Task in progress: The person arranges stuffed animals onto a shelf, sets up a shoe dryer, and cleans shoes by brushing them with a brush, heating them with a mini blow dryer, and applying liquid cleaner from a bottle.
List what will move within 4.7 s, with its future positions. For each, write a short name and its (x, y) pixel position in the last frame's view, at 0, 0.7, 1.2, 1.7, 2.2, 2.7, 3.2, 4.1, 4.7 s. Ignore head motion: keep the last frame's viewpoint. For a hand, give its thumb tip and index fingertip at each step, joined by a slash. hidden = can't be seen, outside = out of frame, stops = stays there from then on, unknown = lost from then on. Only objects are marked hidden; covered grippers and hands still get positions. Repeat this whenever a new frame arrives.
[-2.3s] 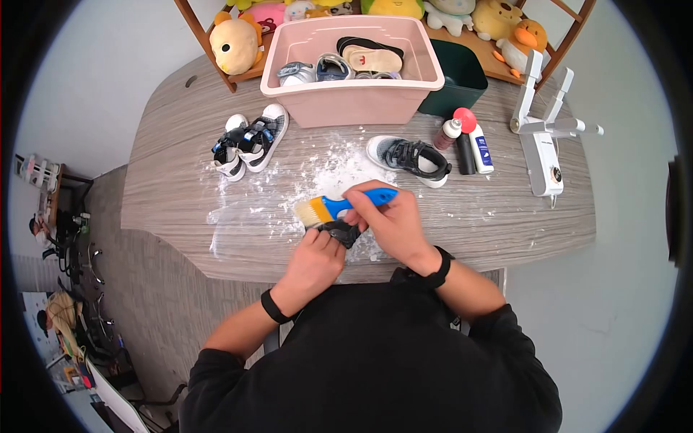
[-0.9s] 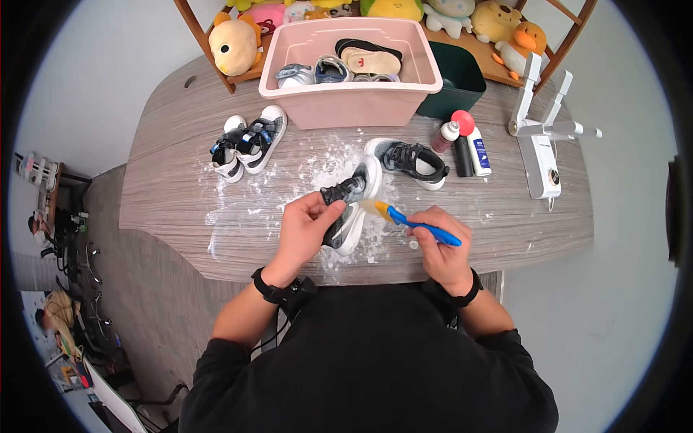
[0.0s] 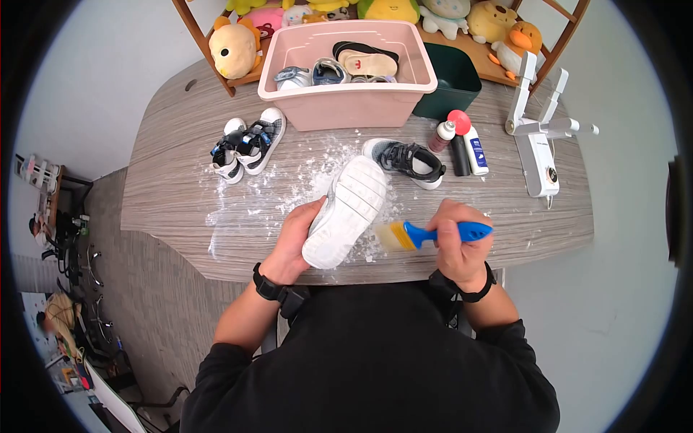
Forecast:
blue-handled brush: (431, 234) (418, 202) (416, 215) (383, 245) (364, 253) (366, 238) (424, 152) (428, 175) (412, 191)
black and grey laced sneaker: (345, 211) (344, 219) (337, 204) (357, 203) (360, 202) (360, 200) (358, 209) (346, 175) (344, 162)
black and grey laced sneaker: (406, 161) (406, 161) (406, 161) (406, 161) (406, 161) (406, 161) (398, 159) (393, 161) (388, 177)
left hand: (323, 198)/(344, 200) (321, 203)/(341, 206) (323, 206)/(330, 209) (351, 210)/(352, 196) (353, 205)/(351, 197) (353, 206)/(352, 201) (350, 214)/(331, 208) (338, 198)/(326, 184) (332, 186)/(325, 169)
right hand: (424, 224)/(423, 226) (425, 207)/(426, 207) (410, 216)/(413, 212) (379, 261)/(386, 246) (359, 270)/(366, 256) (367, 242)/(364, 235) (425, 155)/(426, 146) (411, 183)/(418, 176) (408, 195)/(409, 181)

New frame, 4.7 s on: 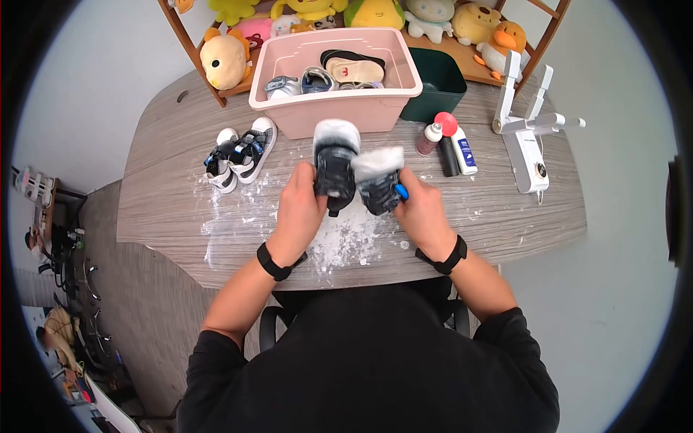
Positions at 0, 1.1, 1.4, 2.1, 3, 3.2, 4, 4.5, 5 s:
blue-handled brush: (402, 193) (414, 217) hidden hidden (391, 195) (418, 207) (380, 165) (365, 172) (328, 227)
black and grey laced sneaker: (335, 168) (346, 219) (324, 198) (330, 229) (324, 185) (320, 185) (183, 177) (179, 182) (179, 182)
black and grey laced sneaker: (378, 181) (385, 215) (453, 201) (424, 226) (362, 190) (354, 198) (200, 174) stops
left hand: (324, 191)/(316, 175) (331, 221)/(334, 204) (308, 209)/(303, 185) (311, 237)/(313, 219) (359, 214)/(329, 216) (337, 204)/(319, 211) (183, 181)/(177, 184) (219, 220)/(214, 216) (223, 229)/(218, 228)
right hand: (398, 197)/(398, 183) (396, 240)/(397, 192) (425, 206)/(465, 169) (410, 219)/(429, 185) (367, 202)/(375, 195) (397, 193)/(394, 196) (377, 179)/(381, 166) (359, 191)/(366, 184) (320, 207)/(332, 207)

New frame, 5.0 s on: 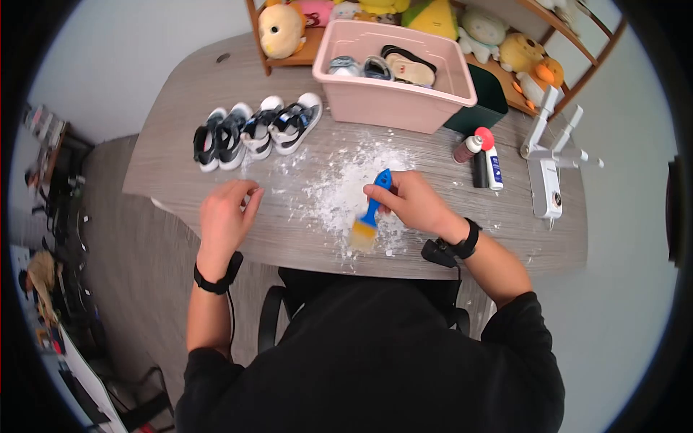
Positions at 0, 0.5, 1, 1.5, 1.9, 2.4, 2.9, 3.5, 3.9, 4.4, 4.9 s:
blue-handled brush: (371, 210) (317, 223) (281, 218) (405, 177) (461, 219) (502, 277) (498, 281) (479, 228) (524, 286) (516, 279) (341, 267)
left hand: (259, 192)/(253, 190) (249, 202)/(244, 200) (223, 215)/(218, 213) (259, 188)/(253, 185) (295, 177)/(289, 173) (295, 180)/(290, 174) (310, 178)/(305, 172) (317, 172)/(314, 166) unknown
right hand: (369, 189)/(377, 191) (314, 206)/(320, 209) (275, 202)/(290, 213) (409, 191)/(406, 179) (463, 236)/(459, 220) (501, 284)/(496, 273) (495, 290)/(488, 279) (482, 243)/(477, 231) (518, 280)/(520, 281) (508, 273)/(507, 271) (340, 257)/(341, 250)

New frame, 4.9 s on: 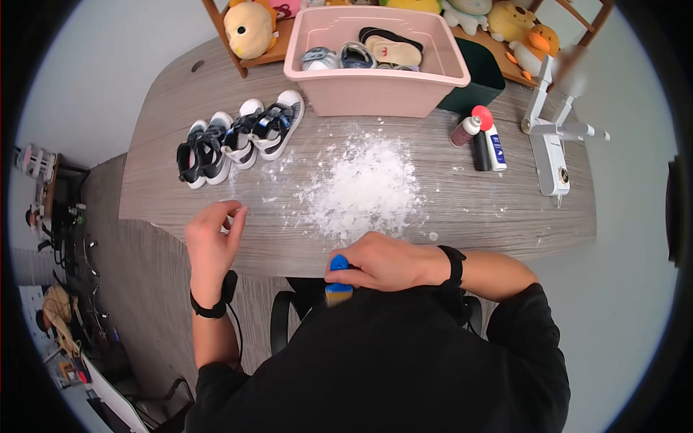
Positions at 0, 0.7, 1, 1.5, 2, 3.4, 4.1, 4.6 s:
blue-handled brush: (339, 279) (243, 244) (225, 303) (276, 268) (449, 239) (433, 152) (440, 136) (441, 136)
velcro shoe with white toe cap: (277, 126) (277, 126) (277, 126) (277, 126) (277, 126) (284, 138) (284, 142) (279, 121)
left hand: (245, 209)/(238, 207) (202, 243)/(195, 243) (195, 248)/(190, 248) (215, 224)/(209, 221) (257, 181)/(247, 154) (276, 174)/(262, 159) (275, 179)/(261, 165) (271, 156)/(258, 141)
right hand: (336, 270)/(338, 261) (240, 255)/(254, 253) (219, 303)/(229, 298) (283, 279)/(283, 274) (448, 252)/(448, 238) (430, 192)/(433, 156) (440, 172)/(439, 144) (441, 176)/(441, 145)

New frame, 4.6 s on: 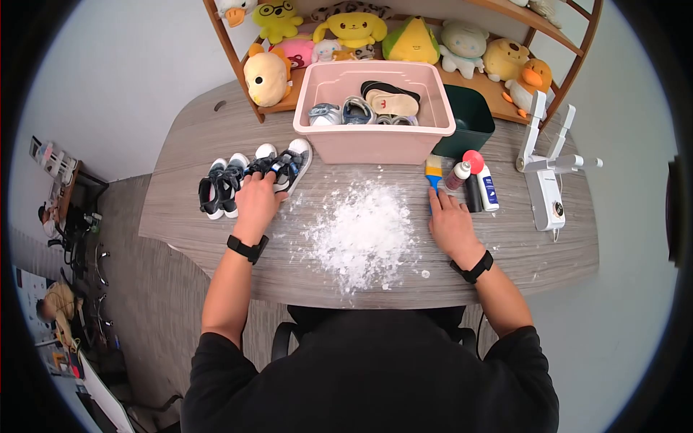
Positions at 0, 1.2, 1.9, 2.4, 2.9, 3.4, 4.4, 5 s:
blue-handled brush: (434, 181) (433, 216) (434, 183) stops
velcro shoe with white toe cap: (259, 166) (377, 213) (364, 220) (370, 220) (372, 220) (373, 223) (407, 261) (385, 236)
velcro shoe with white toe cap: (290, 167) (270, 179) stops
maroon cleaner bottle with white cap: (457, 175) (457, 175) (457, 175) (462, 176) (457, 199) (454, 234) (432, 239) (402, 223)
left hand: (282, 197)/(271, 183) (350, 241)/(348, 229) (344, 252)/(337, 240) (350, 245)/(345, 226) (373, 243)/(360, 225) (358, 229)/(357, 223) (402, 271)/(405, 274) (388, 255)/(396, 252)
right hand: (435, 218)/(434, 189) (448, 225)/(440, 220) (442, 208)/(435, 188) (448, 205)/(441, 185) (461, 209)/(461, 198) (457, 247)/(463, 222) (417, 251)/(427, 225) (390, 234)/(398, 213)

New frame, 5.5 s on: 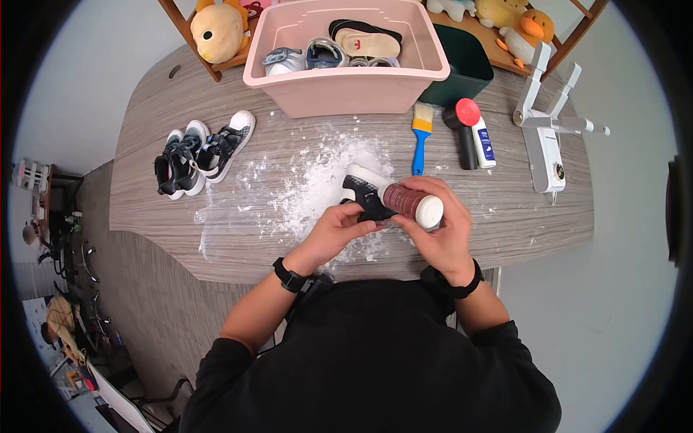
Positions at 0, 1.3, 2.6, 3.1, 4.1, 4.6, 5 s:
velcro shoe with white toe cap: (370, 195) (378, 200) (369, 217) (369, 216) (366, 210) (354, 196) (356, 196)
maroon cleaner bottle with white cap: (412, 204) (448, 201) (452, 132) (447, 119) (419, 159) stops
black and red mini blow dryer: (465, 129) (465, 129) (465, 129) (465, 129) (476, 134) (476, 179) (446, 153)
left hand: (372, 226)/(383, 212) (361, 228)/(361, 219) (349, 236)/(348, 225) (350, 237)/(349, 226) (343, 244)/(337, 234) (339, 230)/(331, 213) (352, 225)/(334, 197)
right hand: (395, 211)/(409, 187) (424, 208)/(436, 191) (446, 136)/(461, 124) (452, 114)/(444, 105) (465, 147)/(480, 148) (453, 195)/(461, 184) (425, 164)/(443, 142)

